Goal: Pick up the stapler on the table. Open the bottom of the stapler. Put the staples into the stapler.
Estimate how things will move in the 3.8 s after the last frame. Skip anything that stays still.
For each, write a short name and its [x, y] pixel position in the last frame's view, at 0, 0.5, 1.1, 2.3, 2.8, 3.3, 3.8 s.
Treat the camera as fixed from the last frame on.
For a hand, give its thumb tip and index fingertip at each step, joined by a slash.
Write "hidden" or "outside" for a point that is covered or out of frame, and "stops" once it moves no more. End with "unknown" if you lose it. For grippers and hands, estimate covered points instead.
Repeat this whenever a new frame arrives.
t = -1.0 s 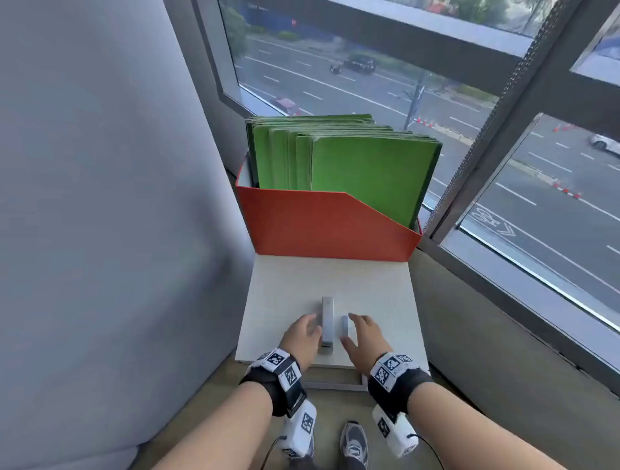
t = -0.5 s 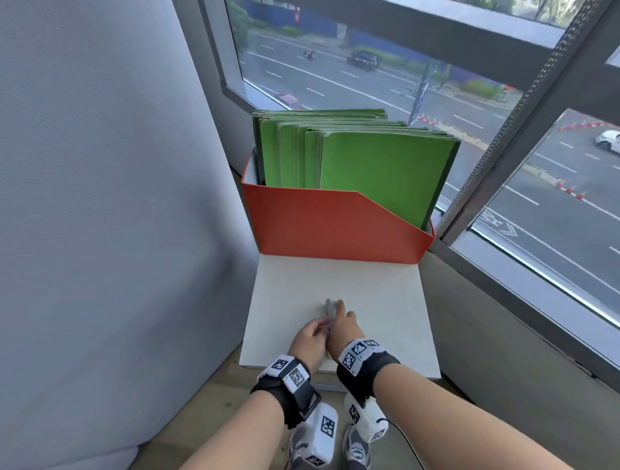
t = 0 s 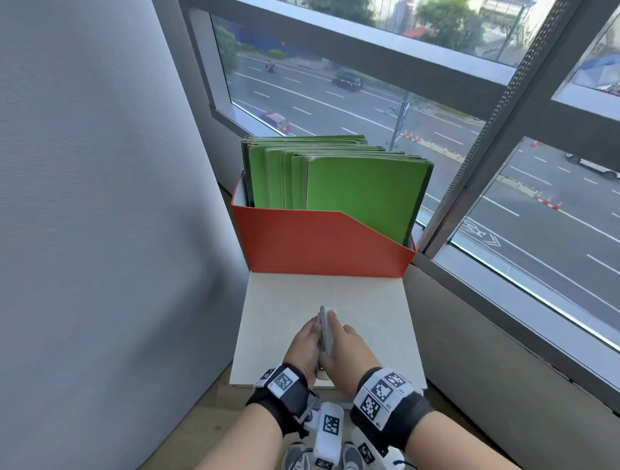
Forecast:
light grey stapler: [325, 335] [317, 335] [324, 312] [312, 312] stops
strip of staples: [341, 346] [341, 346] [341, 346] [336, 307] [319, 310] hidden hidden
left hand: [322, 323]/[337, 322] [315, 320]/[327, 319] [316, 309]/[332, 303] [309, 299]/[314, 299] [311, 297]/[318, 301] stops
right hand: [324, 348]/[325, 309] [329, 298]/[333, 305] [322, 249]/[341, 263] [340, 307]/[339, 300] [320, 306]/[320, 300] [319, 317]/[318, 310] [324, 327]/[317, 326]

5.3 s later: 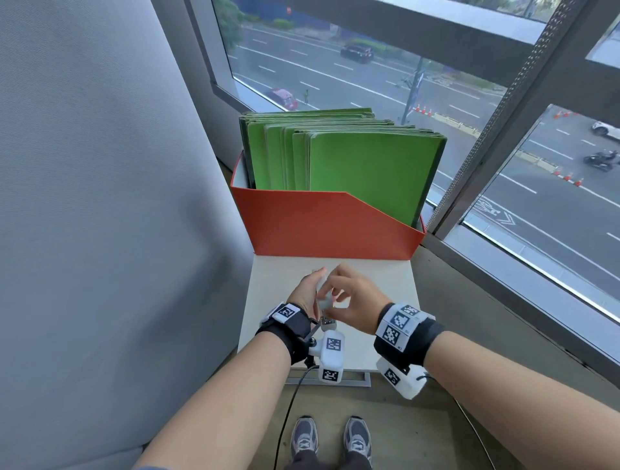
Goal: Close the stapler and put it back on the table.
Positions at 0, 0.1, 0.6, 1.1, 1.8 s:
light grey stapler: [325, 301] [324, 299] [326, 304] [327, 307] [274, 279]
left hand: [323, 269]/[336, 284] [328, 268]/[333, 280] [330, 284]/[332, 287] [334, 286]/[335, 292] [276, 269]/[282, 273]
right hand: [325, 308]/[322, 300] [326, 316]/[322, 307] [329, 311]/[338, 300] [329, 316]/[337, 304] [271, 284]/[272, 275]

